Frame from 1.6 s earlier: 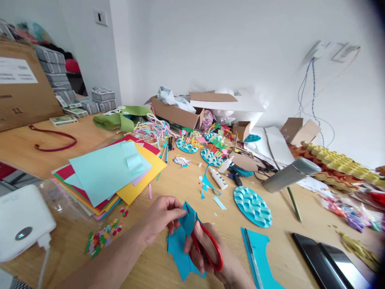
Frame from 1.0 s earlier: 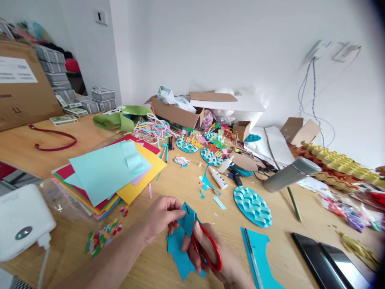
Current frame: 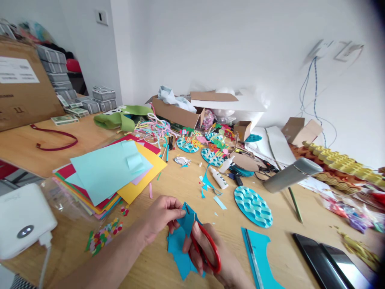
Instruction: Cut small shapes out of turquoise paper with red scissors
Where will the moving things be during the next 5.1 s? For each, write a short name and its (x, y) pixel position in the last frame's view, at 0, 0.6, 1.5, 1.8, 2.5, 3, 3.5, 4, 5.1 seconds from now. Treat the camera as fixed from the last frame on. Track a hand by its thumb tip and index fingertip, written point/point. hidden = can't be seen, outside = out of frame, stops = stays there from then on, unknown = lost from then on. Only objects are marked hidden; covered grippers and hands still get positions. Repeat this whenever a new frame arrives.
red-handled scissors: (204, 238) (203, 237) (202, 237) (203, 237) (203, 239) (202, 239) (203, 238) (202, 236) (195, 235)
small turquoise paper piece: (187, 219) (187, 220) (187, 219) (187, 219) (185, 222) (185, 222) (187, 221) (187, 220) (179, 207)
left hand: (190, 212)/(184, 216) (190, 211)/(185, 215) (190, 212)/(183, 215) (189, 210)/(184, 215) (188, 213)/(182, 217) (187, 215)/(182, 218) (188, 219)/(186, 221) (188, 217)/(185, 217) (183, 201)/(180, 199)
right hand: (192, 220)/(182, 254) (192, 222)/(183, 255) (191, 222)/(181, 252) (191, 222)/(181, 251) (190, 226)/(182, 256) (190, 226)/(181, 255) (191, 225)/(182, 254) (194, 222)/(182, 249) (196, 215)/(175, 241)

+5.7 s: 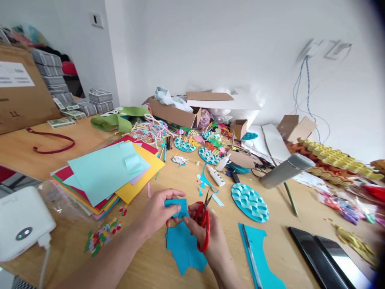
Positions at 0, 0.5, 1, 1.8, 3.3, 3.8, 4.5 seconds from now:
red-handled scissors: (205, 220) (206, 221) (188, 235) stops
small turquoise paper piece: (177, 208) (175, 200) (173, 198) (174, 198) (173, 200) (172, 206) (171, 207)
left hand: (181, 206)/(184, 195) (182, 200)/(174, 202) (178, 197)/(174, 190) (179, 197)/(176, 187) (182, 197)/(176, 193) (181, 203)/(177, 197) (179, 204)/(176, 195)
right hand: (184, 217)/(189, 212) (196, 209)/(188, 211) (187, 214)/(168, 248) (197, 211)/(168, 241) (192, 214)/(174, 253) (191, 214)/(172, 254) (189, 215)/(173, 253)

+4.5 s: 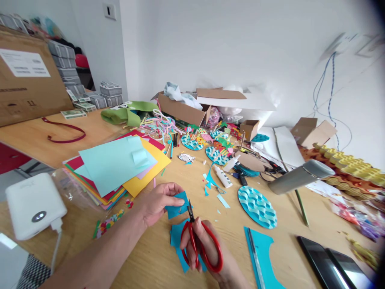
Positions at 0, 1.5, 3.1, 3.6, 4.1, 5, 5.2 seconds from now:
small turquoise paper piece: (177, 205) (176, 205) (183, 198) stops
left hand: (186, 202)/(183, 193) (186, 204)/(183, 196) (187, 203)/(185, 199) (189, 197)/(190, 203) (192, 201)/(187, 207) stops
right hand: (196, 214)/(178, 250) (187, 221)/(184, 251) (194, 214)/(187, 244) (192, 214)/(185, 241) (191, 215)/(184, 241) (192, 215)/(180, 243) (193, 216)/(181, 245)

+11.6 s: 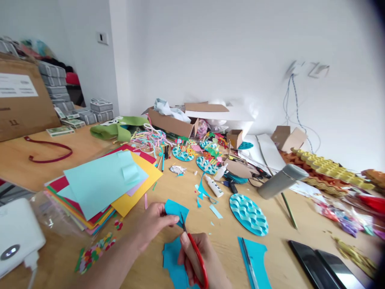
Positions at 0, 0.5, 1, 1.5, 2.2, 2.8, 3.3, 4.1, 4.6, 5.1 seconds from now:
small turquoise paper piece: (177, 213) (176, 213) (175, 214) (176, 215) (177, 216) (178, 217) (178, 220) (181, 223) (179, 227) (180, 231)
right hand: (180, 231)/(180, 266) (181, 232)/(182, 273) (180, 231)/(180, 267) (183, 232)/(180, 267) (184, 233)/(178, 265) (183, 233)/(179, 265) (182, 233)/(179, 266) (190, 228)/(177, 263) (189, 229)/(178, 265) (190, 229)/(178, 268)

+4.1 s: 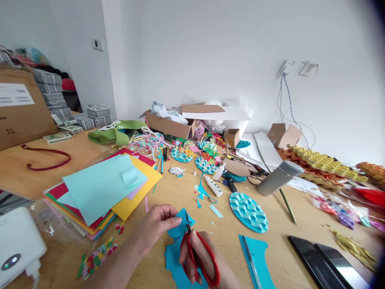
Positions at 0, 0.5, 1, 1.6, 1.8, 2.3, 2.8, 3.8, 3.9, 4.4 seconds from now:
small turquoise paper piece: (181, 224) (180, 228) (180, 231) stops
right hand: (191, 229)/(179, 264) (190, 229)/(180, 266) (190, 229)/(180, 269) (187, 233)/(181, 270) (187, 233)/(182, 270) (186, 233)/(181, 272) (187, 232)/(182, 271) (184, 233)/(183, 271) stops

